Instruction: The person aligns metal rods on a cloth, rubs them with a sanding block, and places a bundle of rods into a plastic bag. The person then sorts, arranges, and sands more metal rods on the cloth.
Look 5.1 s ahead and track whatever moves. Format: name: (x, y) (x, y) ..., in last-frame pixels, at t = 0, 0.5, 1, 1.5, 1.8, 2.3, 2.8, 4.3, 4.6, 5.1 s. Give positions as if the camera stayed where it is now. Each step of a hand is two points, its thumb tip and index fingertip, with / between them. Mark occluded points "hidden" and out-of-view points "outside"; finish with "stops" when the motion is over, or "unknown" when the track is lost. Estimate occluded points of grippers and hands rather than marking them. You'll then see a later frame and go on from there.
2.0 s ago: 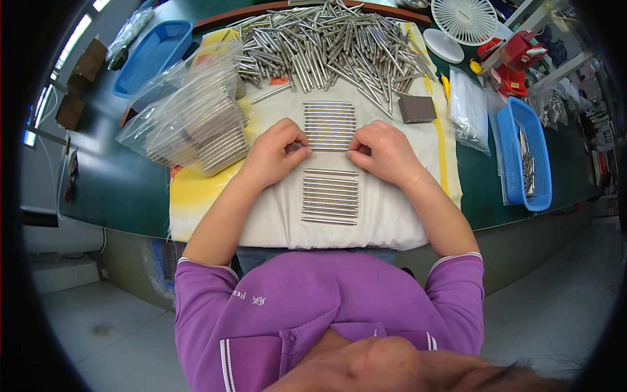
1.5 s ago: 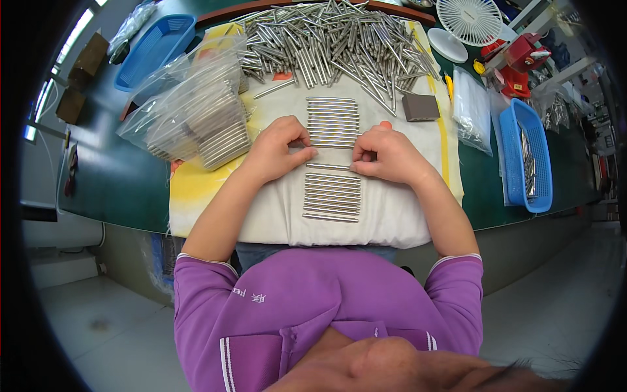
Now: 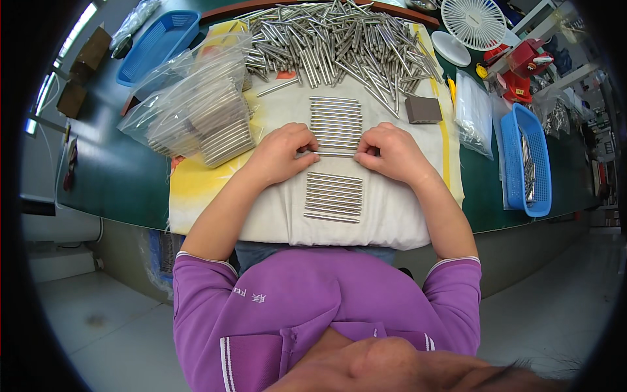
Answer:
left hand: (314, 158)/(310, 151) (315, 157)/(310, 151) (315, 154)/(310, 149) (307, 144)/(302, 139) (311, 194)/(315, 176) (321, 208)/(320, 174) stops
right hand: (362, 157)/(367, 154) (360, 156)/(367, 152) (358, 156)/(366, 151) (355, 157)/(362, 155) (361, 187)/(359, 175) (342, 214)/(357, 169) (345, 208)/(362, 167) (346, 203)/(362, 168) (343, 204)/(361, 162) (345, 200)/(361, 160)

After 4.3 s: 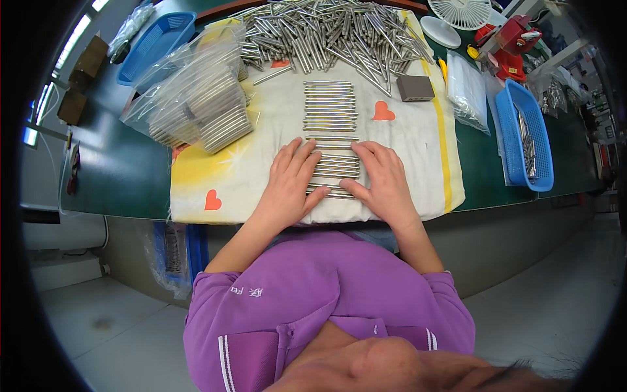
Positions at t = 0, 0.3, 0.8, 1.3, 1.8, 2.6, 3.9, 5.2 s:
left hand: (324, 189)/(318, 154) (324, 189)/(319, 152) (323, 187)/(318, 153) (322, 183)/(319, 151) (323, 151)/(324, 141) (322, 156)/(323, 148) (306, 145)/(307, 136) (318, 184)/(317, 156)
right hand: (344, 182)/(357, 146) (341, 183)/(357, 140) (342, 179)/(357, 139) (359, 146)/(359, 140) (354, 143)/(359, 136) (354, 147)/(351, 141) stops

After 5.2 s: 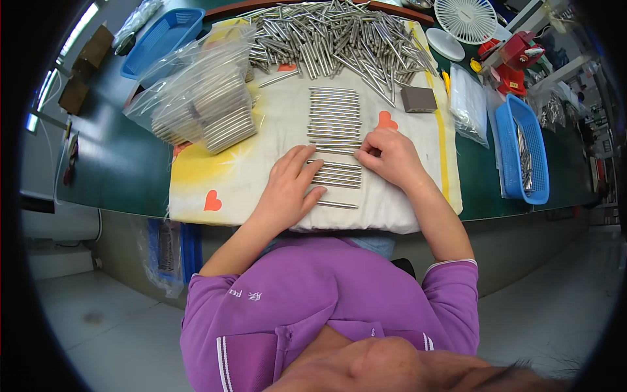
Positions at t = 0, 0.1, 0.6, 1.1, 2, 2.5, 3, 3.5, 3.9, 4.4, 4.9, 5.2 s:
row of metal rods: (338, 174) (338, 174) (338, 174) (338, 174) (330, 178) (333, 189) (334, 187) stops
silver metal rod: (336, 152) (336, 152) (343, 153) (530, 166) hidden hidden hidden hidden hidden hidden hidden hidden
left hand: (319, 190)/(320, 162) (319, 190)/(319, 162) (318, 190)/(320, 163) (321, 195)/(321, 162) (317, 209)/(316, 171) (319, 212)/(318, 172) stops
right hand: (361, 154)/(370, 154) (361, 155)/(370, 153) (361, 156)/(365, 150) (535, 164)/(537, 166) (339, 214)/(346, 172) (344, 211)/(354, 174) (342, 213)/(359, 169) (343, 211)/(360, 169) (342, 211)/(357, 171) (341, 211)/(358, 168) (339, 212)/(357, 165) (347, 203)/(360, 167)

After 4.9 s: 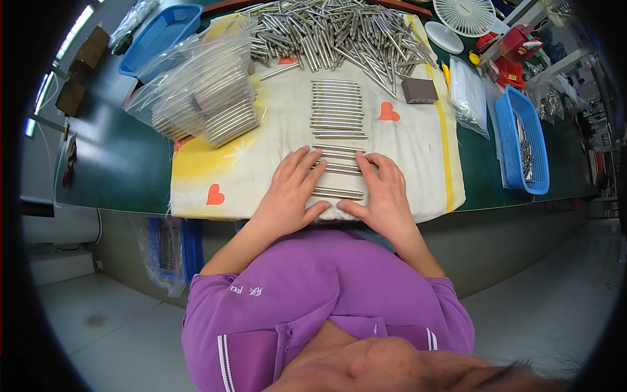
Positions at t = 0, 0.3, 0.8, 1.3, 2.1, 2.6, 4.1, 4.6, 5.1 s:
gray-brown sanding block: (419, 91) (419, 91) (419, 91) (419, 91) (417, 90) (345, 135) (358, 120) (389, 94) (391, 92)
silver metal rod: (339, 156) (338, 156) (339, 156) (340, 156) (336, 133) (323, 133) (329, 134) (339, 145) hidden
left hand: (324, 205)/(325, 162) (324, 205)/(324, 163) (325, 205)/(324, 164) (324, 195)/(325, 163) (325, 139)/(326, 133) (321, 138)/(324, 131) (320, 142)/(323, 136) (322, 146)/(326, 139) (323, 174)/(327, 162)
right hand: (343, 203)/(361, 156) (351, 194)/(363, 158) (349, 191)/(360, 158) (365, 157)/(367, 153) (408, 97)/(427, 79) (356, 160)/(337, 133) (359, 147)/(344, 120) (387, 104)/(391, 83) (359, 178)/(359, 164)

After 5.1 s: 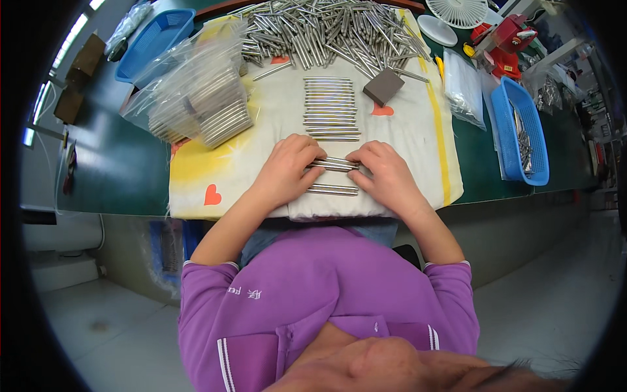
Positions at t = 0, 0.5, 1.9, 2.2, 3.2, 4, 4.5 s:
silver metal rod: hidden (330, 159) (347, 155) (423, 130) hidden hidden hidden
silver metal rod: hidden hidden hidden (336, 161) (328, 152) (331, 145) (331, 144)
left hand: (318, 171)/(322, 159) (311, 192)/(314, 167) (313, 199)/(315, 168) stops
right hand: (354, 174)/(353, 160) (354, 182)/(352, 161) (369, 158)/(372, 153) (448, 138)/(450, 136) (356, 174)/(349, 154) (351, 177)/(346, 155) (354, 172)/(355, 145)

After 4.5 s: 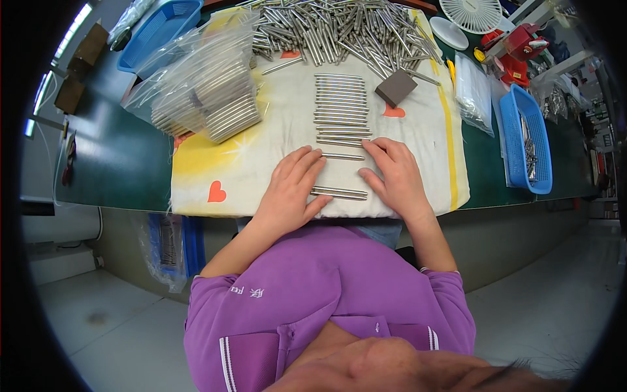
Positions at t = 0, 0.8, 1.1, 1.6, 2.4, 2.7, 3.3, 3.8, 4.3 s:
silver metal rod: (341, 143) (341, 147) (342, 147) (340, 147) (341, 147) (340, 147) (337, 124) (342, 128) (338, 129)
right hand: (364, 172)/(366, 145) (363, 174)/(363, 152) (363, 174)/(363, 149) (360, 175)/(354, 150) (364, 154)/(361, 145) (363, 151)/(364, 144) (352, 126)/(352, 124) (351, 131)/(346, 129) (351, 133)/(343, 128)

